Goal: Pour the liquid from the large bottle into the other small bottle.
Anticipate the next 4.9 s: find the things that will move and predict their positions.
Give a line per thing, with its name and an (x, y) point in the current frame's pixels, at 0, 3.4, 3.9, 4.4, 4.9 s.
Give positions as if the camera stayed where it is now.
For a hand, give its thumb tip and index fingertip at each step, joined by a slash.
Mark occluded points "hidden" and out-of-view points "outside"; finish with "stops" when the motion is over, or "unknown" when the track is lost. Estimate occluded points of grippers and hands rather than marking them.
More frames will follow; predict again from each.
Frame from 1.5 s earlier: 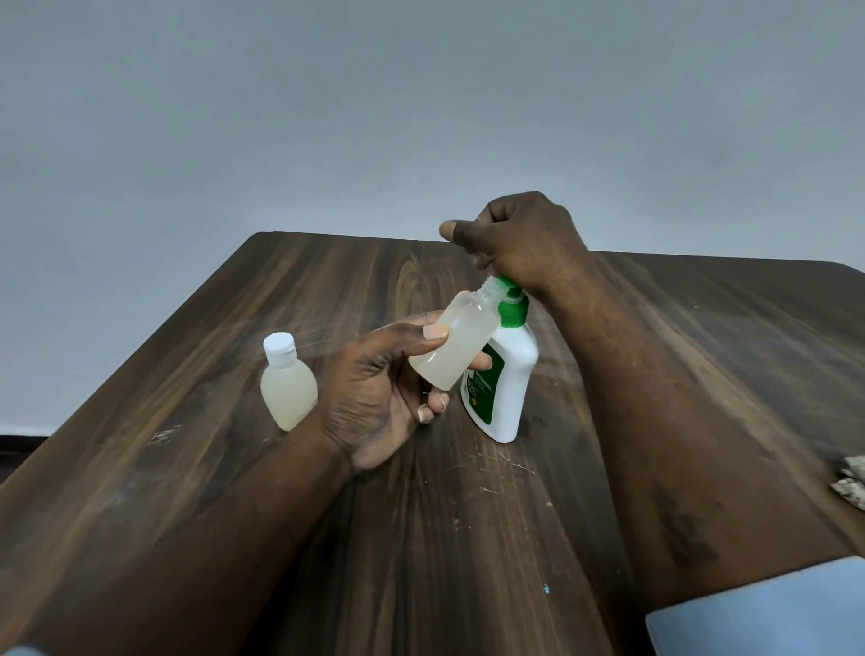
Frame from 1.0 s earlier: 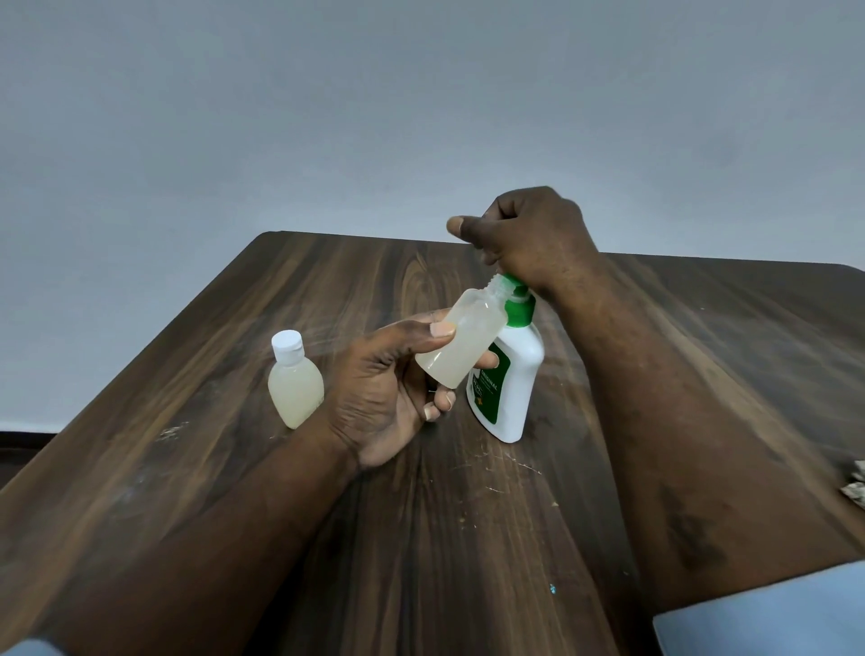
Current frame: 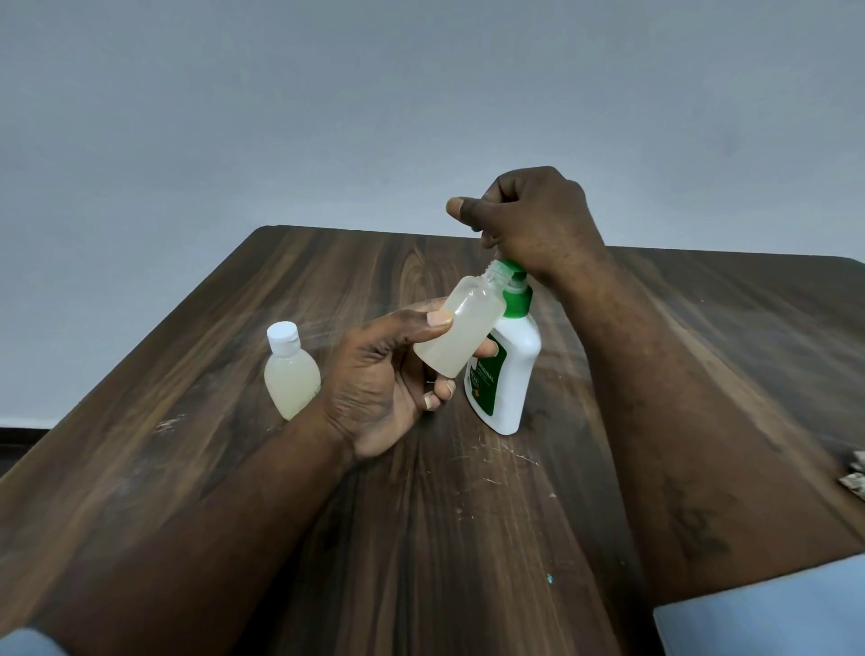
right hand: (452, 199)/(486, 230) (446, 216)/(473, 241) (449, 206)/(476, 235) (449, 209)/(475, 237) (445, 216)/(472, 244)

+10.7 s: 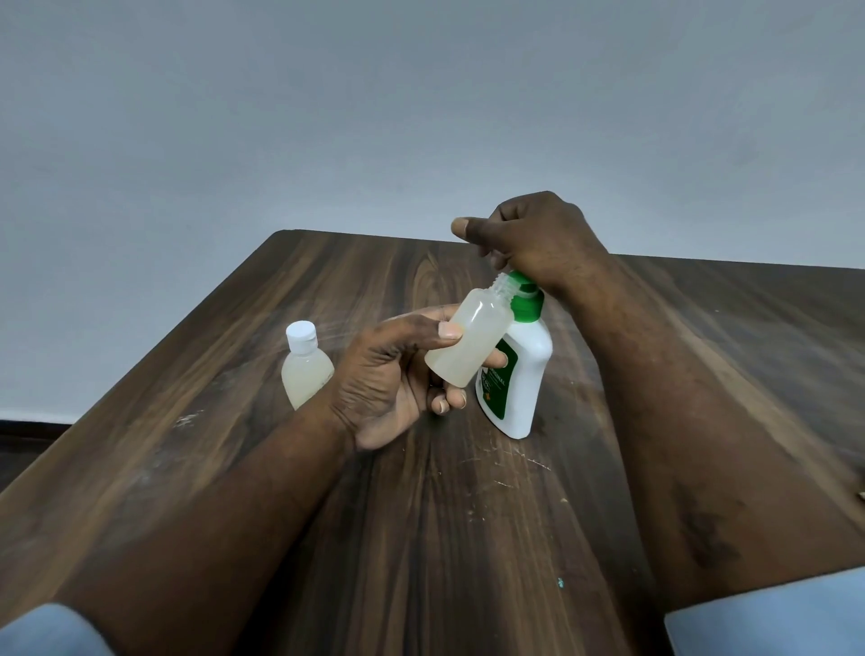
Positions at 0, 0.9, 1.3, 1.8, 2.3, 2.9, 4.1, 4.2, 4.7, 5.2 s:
right hand: (455, 219)/(484, 251) (459, 209)/(490, 241) (455, 220)/(484, 249) (452, 223)/(480, 251) (459, 216)/(485, 247) (459, 218)/(482, 248) (456, 218)/(487, 249) (455, 224)/(484, 253) (458, 215)/(487, 246) (469, 207)/(499, 237)

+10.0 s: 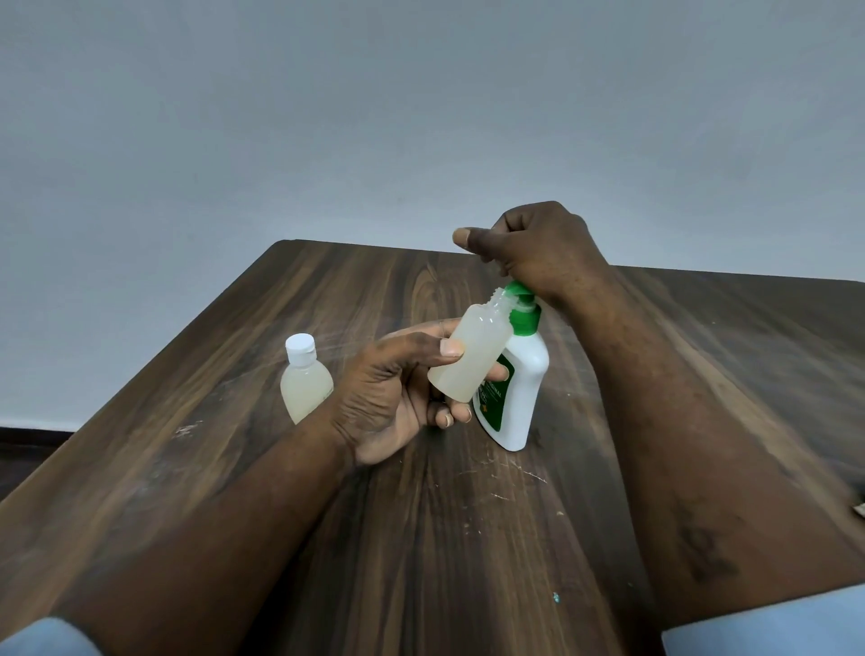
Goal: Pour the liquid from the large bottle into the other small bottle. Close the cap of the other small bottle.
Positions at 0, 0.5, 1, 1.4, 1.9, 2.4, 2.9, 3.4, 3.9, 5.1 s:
small clear plastic bottle: (472, 348) (472, 347) (471, 346) (482, 348) (451, 353) (399, 405) (389, 440) (389, 438) (397, 435) (403, 435)
small green screw cap: hidden hidden hidden (435, 418) (435, 418) (435, 418) (435, 418) (440, 429) (437, 399) (406, 394)
left hand: (455, 349)/(493, 332) (454, 348)/(492, 332) (455, 348)/(491, 330) (475, 362)/(494, 329) (457, 377)/(453, 329) (419, 435)/(395, 385) (403, 472)/(382, 409) (408, 469)/(389, 402) (424, 456)/(386, 400) (429, 454)/(390, 393)
right hand: (457, 228)/(493, 258) (453, 234)/(488, 263) (450, 236)/(484, 263) (468, 214)/(501, 250) (518, 186)/(544, 245) (483, 320)/(514, 353) (425, 410)/(428, 380) (432, 430)/(431, 408) (435, 397)/(448, 388) (404, 399)/(417, 371)

